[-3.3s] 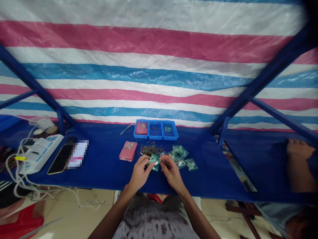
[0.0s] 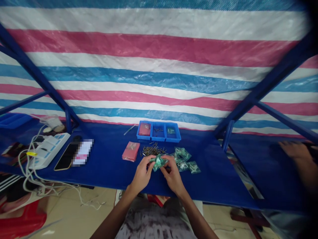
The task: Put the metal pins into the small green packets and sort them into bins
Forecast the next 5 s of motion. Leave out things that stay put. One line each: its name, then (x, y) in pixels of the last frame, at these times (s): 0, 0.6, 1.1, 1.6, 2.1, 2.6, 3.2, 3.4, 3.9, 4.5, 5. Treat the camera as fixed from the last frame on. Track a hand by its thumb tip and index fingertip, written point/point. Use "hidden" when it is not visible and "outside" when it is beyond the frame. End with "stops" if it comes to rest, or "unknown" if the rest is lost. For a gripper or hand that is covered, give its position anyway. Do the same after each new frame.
small green packet: (158, 162) (172, 145) (182, 152) stops
small green packet: hidden (165, 159) (165, 159) (165, 156) (162, 163) (159, 160) stops
left hand: (153, 162)/(155, 157) (151, 160)/(153, 157) (151, 159)/(154, 159) (151, 160)/(155, 159) (156, 164)/(157, 155) (155, 161)/(154, 168) (154, 163)/(159, 158) (156, 163)/(157, 164) (152, 161)/(157, 168) (154, 161)/(154, 168) (154, 162)/(159, 164)
right hand: (161, 166)/(161, 158) (177, 145)/(178, 145) (167, 160)/(168, 154) (168, 160)/(167, 158) (167, 159)/(165, 157) (167, 160)/(165, 157) (165, 161)/(163, 160) (169, 160)/(165, 158) (163, 163)/(162, 165) (164, 164)/(165, 159) (163, 162)/(162, 162)

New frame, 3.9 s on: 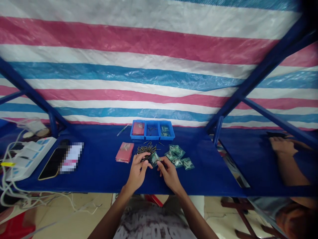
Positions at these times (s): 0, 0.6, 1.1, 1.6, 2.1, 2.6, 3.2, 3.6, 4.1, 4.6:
left hand: (147, 161)/(152, 167) (148, 161)/(149, 168) (149, 161)/(154, 163) (150, 161)/(150, 162) (149, 162)/(153, 167) (151, 162)/(151, 164) (149, 162)/(153, 168) (149, 164)/(155, 157) (150, 162)/(152, 163) (153, 165)/(157, 164)
right hand: (158, 162)/(157, 163) (159, 163)/(160, 157) (158, 161)/(157, 161) (161, 160)/(158, 159) (158, 163)/(157, 163) (161, 161)/(158, 159) (157, 163)/(157, 161) (161, 160)/(161, 160) stops

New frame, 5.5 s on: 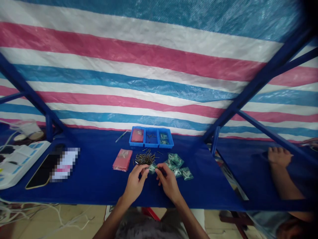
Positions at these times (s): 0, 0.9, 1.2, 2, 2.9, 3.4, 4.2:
small green packet: (152, 169) (165, 137) stops
thin metal pin: hidden hidden hidden (156, 162) (159, 159) (157, 161) (159, 156)
left hand: (148, 169)/(149, 167) (144, 166)/(146, 164) (149, 169)/(146, 158) (149, 165)/(149, 154) stops
right hand: (156, 169)/(156, 168) (160, 158)/(157, 151) (161, 157)/(158, 153) (156, 163)/(158, 164) (160, 160)/(160, 160) (158, 161)/(160, 162) (161, 158)/(161, 161)

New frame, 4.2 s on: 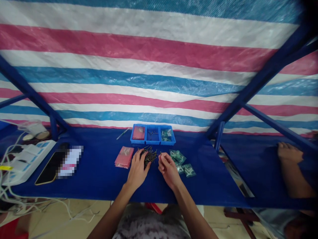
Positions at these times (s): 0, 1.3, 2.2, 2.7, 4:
right hand: (162, 156)/(162, 159) (160, 158)/(161, 158) (160, 149)/(162, 158) (157, 155)/(156, 152) (163, 152)/(160, 151)

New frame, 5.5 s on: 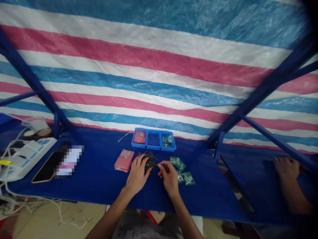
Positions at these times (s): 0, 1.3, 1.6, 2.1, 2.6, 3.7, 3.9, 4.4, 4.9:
right hand: (159, 164)/(160, 165) (158, 159)/(156, 162) (156, 162)/(156, 165) (153, 165)/(155, 167) (160, 162)/(162, 164) (161, 162)/(161, 158) (164, 162)/(160, 158) (165, 160)/(162, 161) (162, 162)/(162, 163)

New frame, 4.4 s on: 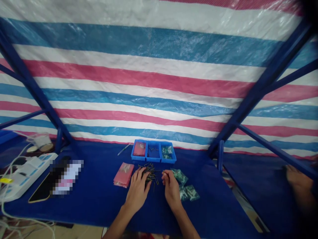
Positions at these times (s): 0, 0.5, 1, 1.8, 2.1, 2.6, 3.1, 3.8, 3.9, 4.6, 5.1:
thin metal pin: (161, 173) (159, 176) (159, 172) (159, 173) (163, 171) (155, 157) hidden hidden hidden hidden hidden
left hand: (148, 180)/(151, 173) (149, 180)/(150, 173) (148, 180)/(150, 173) (148, 181)/(150, 173) (148, 181)/(150, 173) (148, 181)/(150, 173) (149, 181)/(150, 173) (153, 185)/(150, 172) stops
right hand: (165, 173)/(162, 174) (162, 175)/(162, 176) (166, 174)/(162, 171) (163, 175)/(160, 173) (163, 172)/(162, 175) (158, 154)/(156, 158) (160, 172)/(159, 173) (160, 171)/(159, 172) (161, 170)/(158, 172) (161, 180)/(161, 184) (163, 177)/(163, 178)

